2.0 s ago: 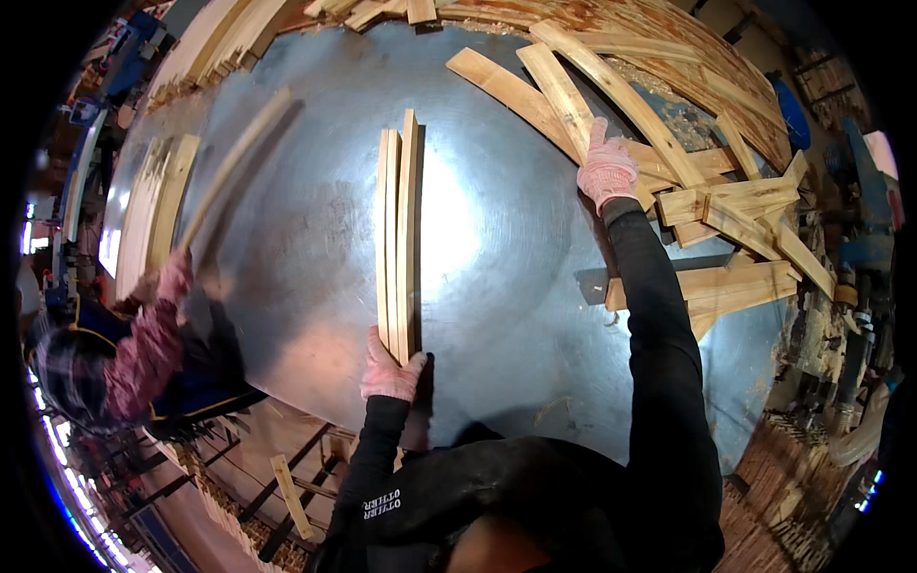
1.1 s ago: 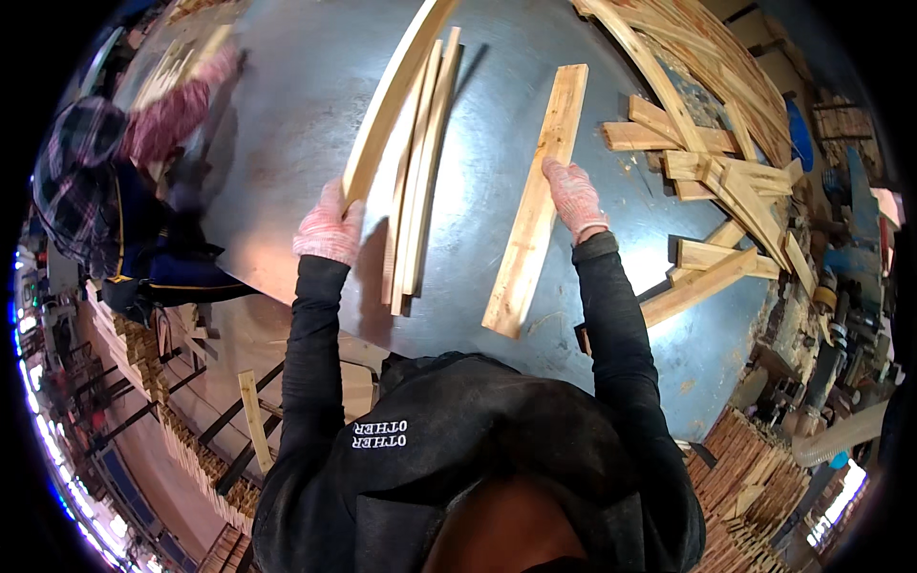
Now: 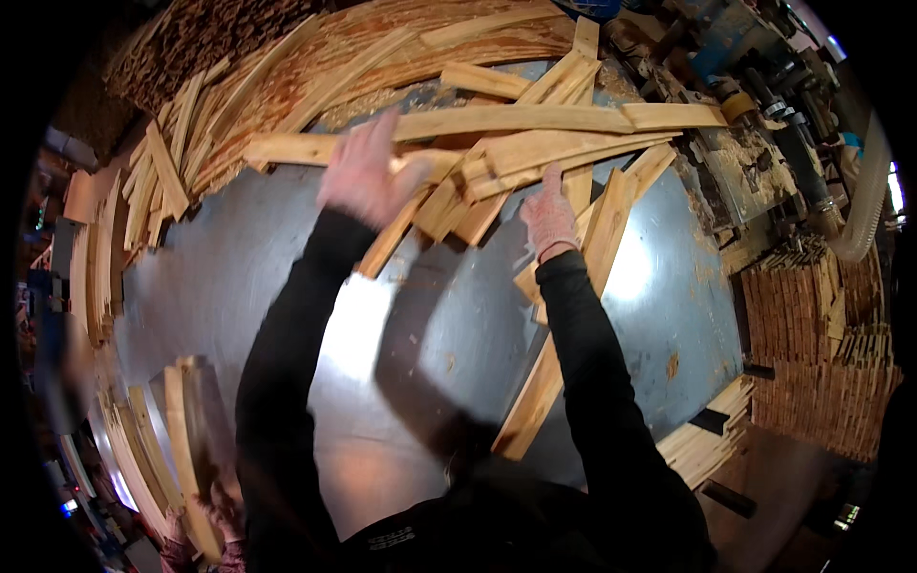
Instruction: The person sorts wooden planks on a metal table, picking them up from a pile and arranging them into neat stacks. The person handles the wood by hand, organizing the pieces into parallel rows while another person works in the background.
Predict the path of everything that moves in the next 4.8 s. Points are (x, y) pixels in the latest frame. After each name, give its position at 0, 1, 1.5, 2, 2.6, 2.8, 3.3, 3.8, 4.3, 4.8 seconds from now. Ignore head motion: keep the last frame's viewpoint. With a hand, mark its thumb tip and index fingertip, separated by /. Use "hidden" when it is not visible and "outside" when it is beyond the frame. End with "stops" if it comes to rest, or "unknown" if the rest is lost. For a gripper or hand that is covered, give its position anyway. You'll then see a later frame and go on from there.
wooden plank: (318, 149) (342, 432) (320, 449) (244, 430) (290, 438) (303, 452) (276, 439) (244, 471) (176, 500) (176, 500)
wooden plank: hidden (358, 363) (302, 495) (209, 534) (283, 470) (292, 477) (272, 459) (244, 477) (178, 499) (178, 499)
wooden plank: hidden (380, 386) (380, 386) (380, 386) (380, 386) (380, 386) (343, 413) (290, 442) (240, 452) (240, 452)
wooden plank: hidden (433, 312) (433, 312) (433, 312) (433, 312) (433, 312) (433, 312) (325, 369) (318, 370) (301, 343)
wooden plank: hidden (295, 268) (295, 268) (295, 268) (295, 268) (295, 268) (295, 268) (295, 268) (295, 268) (223, 355)
left hand: (411, 175)/(381, 126) (340, 441)/(366, 428) (314, 461)/(331, 452) (283, 469)/(287, 445) (360, 441)/(366, 432) (351, 443)/(361, 435) (373, 461)/(337, 455) (339, 487)/(307, 484) (301, 487)/(258, 486) (264, 394)/(250, 382)
right hand: (528, 188)/(540, 176) (443, 400)/(453, 348) (399, 468)/(380, 418) (299, 498)/(294, 465) (379, 461)/(373, 410) (350, 458)/(349, 413) (352, 420)/(355, 383) (384, 415)/(381, 365) (352, 427)/(350, 392) (337, 407)/(341, 365)

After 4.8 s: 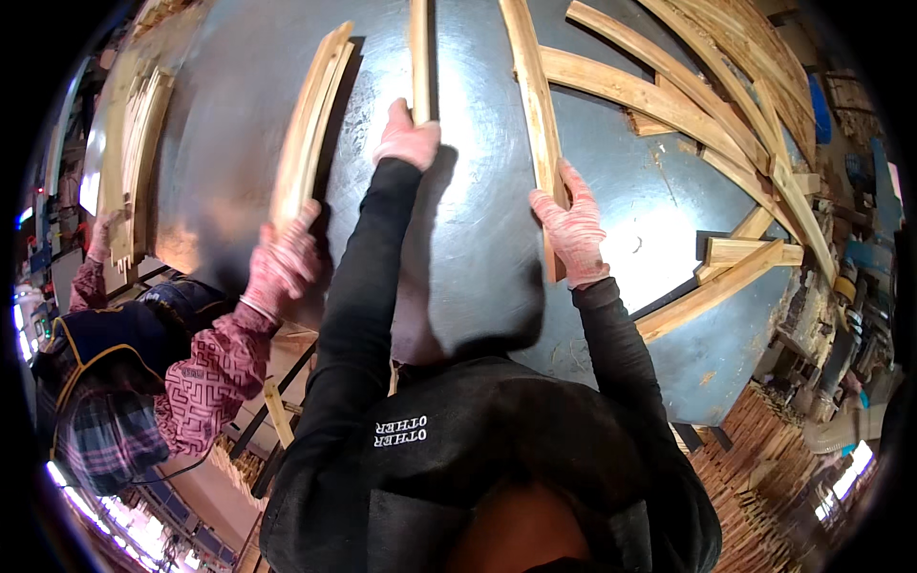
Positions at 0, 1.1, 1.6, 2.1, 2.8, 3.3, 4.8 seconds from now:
wooden plank: (539, 122) (366, 146) (507, 157) (477, 181) (457, 161) (463, 171) hidden
wooden plank: (421, 57) (340, 162) (330, 184) (309, 161) (290, 181) (290, 152) (288, 106)
wooden plank: (666, 69) (628, 117) (526, 151) (490, 179) (490, 156) (524, 91) (501, 85)
left hand: (431, 128)/(413, 104) (387, 269)/(377, 233) (474, 287)/(462, 249) (330, 257)/(300, 252) (442, 253)/(420, 225) (292, 248)/(281, 243) (478, 267)/(457, 211)
right hand: (531, 203)/(557, 171) (659, 159)/(684, 138) (510, 132)/(538, 131) (511, 194)/(534, 139) (465, 197)/(506, 145) (549, 152)/(542, 132) (669, 99)/(665, 78)

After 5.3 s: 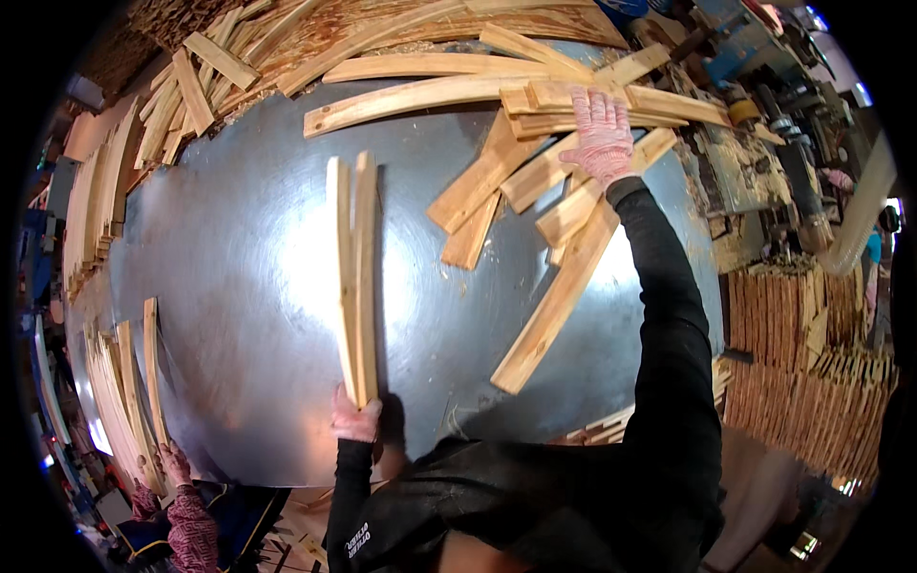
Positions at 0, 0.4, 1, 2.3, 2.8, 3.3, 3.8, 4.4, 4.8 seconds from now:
wooden plank: (341, 272) (310, 303) (268, 343) (283, 372) (283, 372) (283, 372) (283, 372) hidden hidden
wooden plank: (364, 272) (326, 292) (281, 340) (290, 367) (290, 367) (290, 367) (290, 367) hidden hidden
wooden plank: (587, 115) (569, 114) (553, 117) (249, 425) (218, 407) (140, 421) (140, 421) hidden hidden
pair of wooden planks: hidden hidden (569, 131) (372, 288) (371, 297) (358, 289) (344, 300) (274, 352) (274, 377)
reddish wooden plank: hidden hidden hidden hidden hidden hidden hidden (262, 159) (203, 213)
wooden plank: hidden hidden hidden hidden hidden hidden hidden (452, 117) (379, 182)
left hand: (371, 400)/(355, 381) (365, 411)/(343, 392) (338, 425)/(321, 410) (305, 441)/(298, 417) (305, 435)/(271, 423) (399, 398)/(367, 358) (391, 415)/(380, 398) (328, 447)/(288, 437) (318, 379)/(288, 360)
right hand: (559, 157)/(573, 90) (545, 125)/(521, 74) (521, 129)/(514, 84) (380, 350)/(377, 304) (377, 365)/(388, 308) (385, 349)/(363, 329) (353, 359)/(371, 346) (336, 169)/(331, 117) (257, 246)/(263, 224)

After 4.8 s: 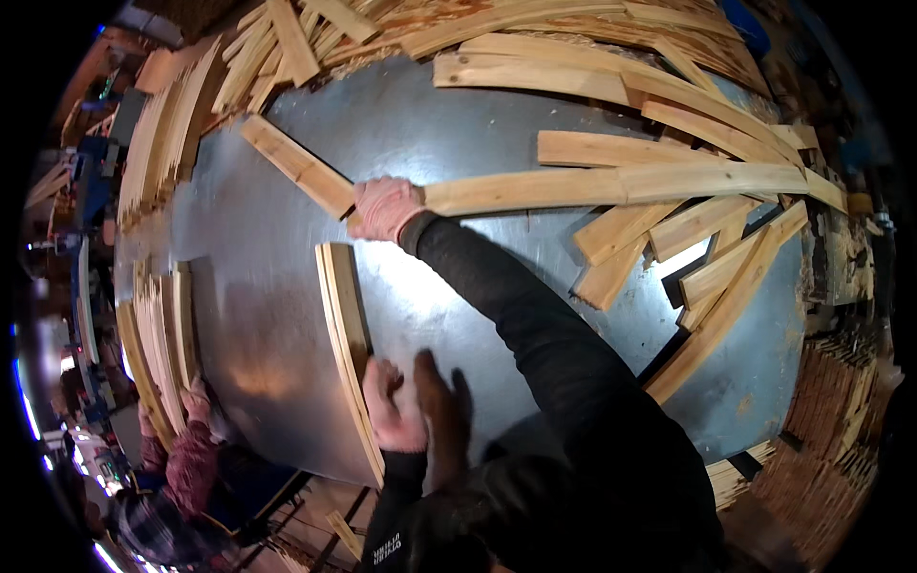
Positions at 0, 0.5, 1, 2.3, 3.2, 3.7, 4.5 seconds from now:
reddish wooden plank: (298, 168) (209, 216) (270, 196) (412, 376) stops
wooden plank: (530, 189) (264, 189) (500, 180) (492, 304) (492, 301) (498, 322) (508, 328)
bunch of wooden planks: hidden hidden hidden hidden (602, 129) (611, 297) (526, 349)
left hand: (404, 394)/(374, 367) (227, 240)/(204, 255) (305, 196)/(288, 194) (481, 358)/(488, 352) (510, 380)/(492, 364) (520, 367)/(504, 355) (510, 433)/(466, 389)
right hand: (360, 221)/(371, 196) (281, 237)/(272, 154) (500, 248)/(489, 246) (549, 350)/(585, 300) (631, 165)/(624, 104) (637, 349)/(608, 302) (495, 390)/(555, 330)

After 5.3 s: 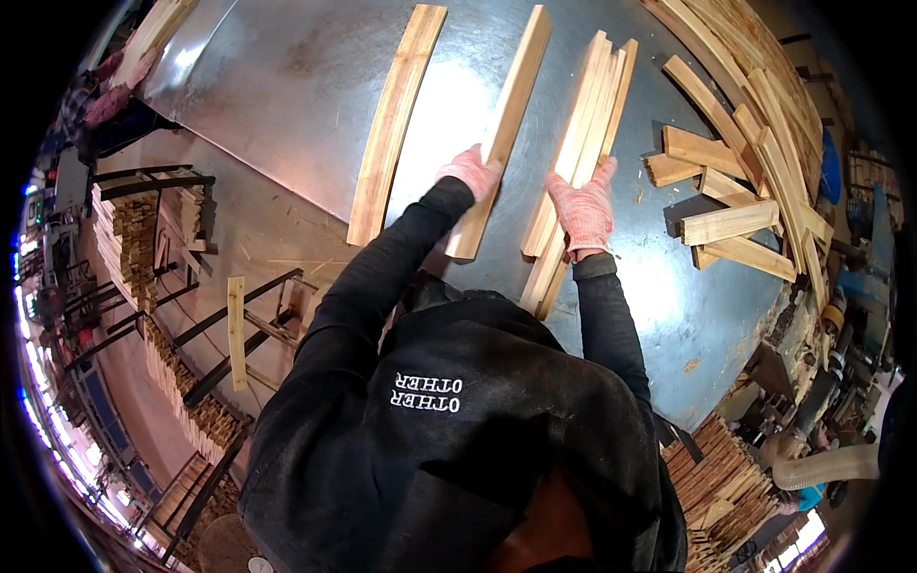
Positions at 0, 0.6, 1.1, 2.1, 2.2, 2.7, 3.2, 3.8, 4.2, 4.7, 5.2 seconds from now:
pair of wooden planks: (391, 122) (444, 109) (398, 81) (337, 47) (332, 45) (327, 26) (289, 48) stops
wooden plank: (570, 143) (503, 127) hidden hidden hidden hidden hidden hidden hidden hidden hidden
bunch of wooden planks: (589, 172) (521, 136) (430, 99) (374, 50) (367, 47) (362, 41) stops
wooden plank: hidden hidden hidden hidden hidden (455, 15) (421, 48) (441, 68) (510, 88) (249, 36) (248, 48)
wooden plank: hidden hidden hidden hidden hidden hidden (637, 55) (524, 123) (519, 99) (234, 42) (232, 52)
left hand: (498, 162)/(483, 158) (449, 156)/(416, 140) (441, 135)/(371, 102) (333, 56)/(332, 64) (329, 69)/(317, 65) (324, 78)/(304, 44) (290, 64)/(286, 62) (402, 82)/(399, 78) (407, 137)/(416, 122) (215, 102)/(204, 89) (210, 115)/(201, 90)
right hand: (549, 175)/(617, 162) (482, 164)/(556, 130) (445, 180)/(434, 171) (326, 96)/(372, 70) (316, 103)/(372, 74) (430, 103)/(488, 76) (402, 119)/(438, 103) (647, 93)/(630, 80) (613, 46)/(621, 14) outside outside

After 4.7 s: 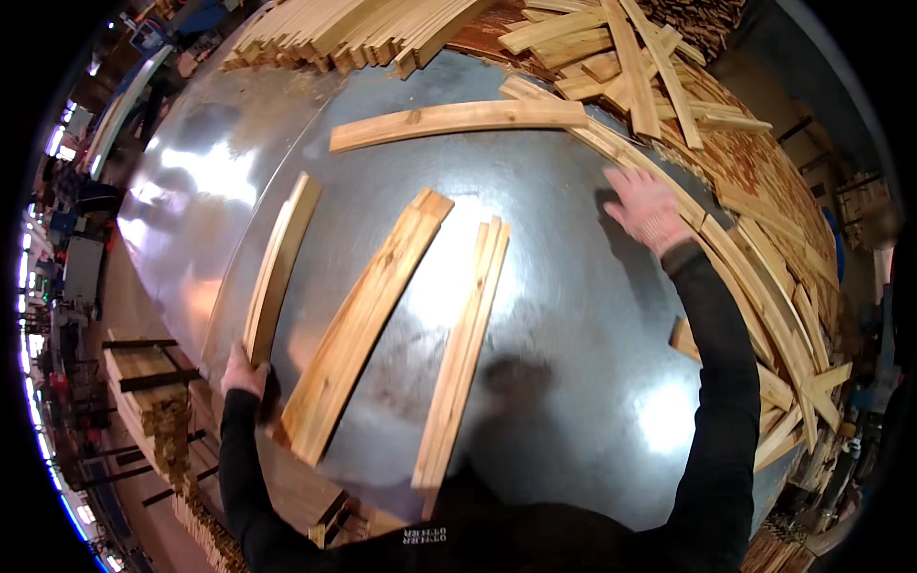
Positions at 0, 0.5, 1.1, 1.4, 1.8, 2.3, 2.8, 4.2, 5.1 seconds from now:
pair of wooden planks: (358, 322) (358, 322) (358, 322) (376, 302) (431, 346) (406, 372) stops
bunch of wooden planks: (463, 351) (463, 351) (463, 351) (463, 351) (453, 363) (435, 385) stops
wooden plank: (281, 269) (280, 280) (288, 262) (270, 314) stops
wooden plank: (264, 279) (263, 286) (271, 261) (255, 322) (255, 322) (255, 322) (255, 322) hidden hidden
reddish wooden plank: (458, 117) (458, 107) (570, 169) (569, 388) (475, 379) (580, 433) (587, 415) (607, 419) (585, 387)
wooden plank: hidden hidden hidden (614, 292) (476, 280) (571, 382) (518, 346) (518, 346) (503, 335)
pale wooden plank: hidden hidden hidden (714, 347) (714, 347) (714, 347) (716, 346) (590, 394) (593, 382)
pale wooden plank: hidden hidden hidden hidden hidden hidden hidden (733, 419) (606, 398)
pale wooden plank: hidden hidden hidden hidden (740, 468) (740, 468) (740, 468) (740, 468) (753, 442)
left hand: (260, 368)/(240, 344) (258, 384)/(238, 350) (263, 356)/(233, 318) (365, 361)/(317, 326) (446, 413)/(391, 364) (560, 473)/(558, 455) (580, 452)/(561, 430) (601, 441)/(598, 439) (570, 478)/(558, 450)
right hand: (612, 209)/(612, 174) (532, 137)/(557, 115) (615, 231)/(634, 191) (577, 402)/(556, 398) (455, 432)/(446, 417) (610, 469)/(611, 435) (689, 416)/(724, 401) (722, 418)/(758, 418) (725, 420)/(762, 396)

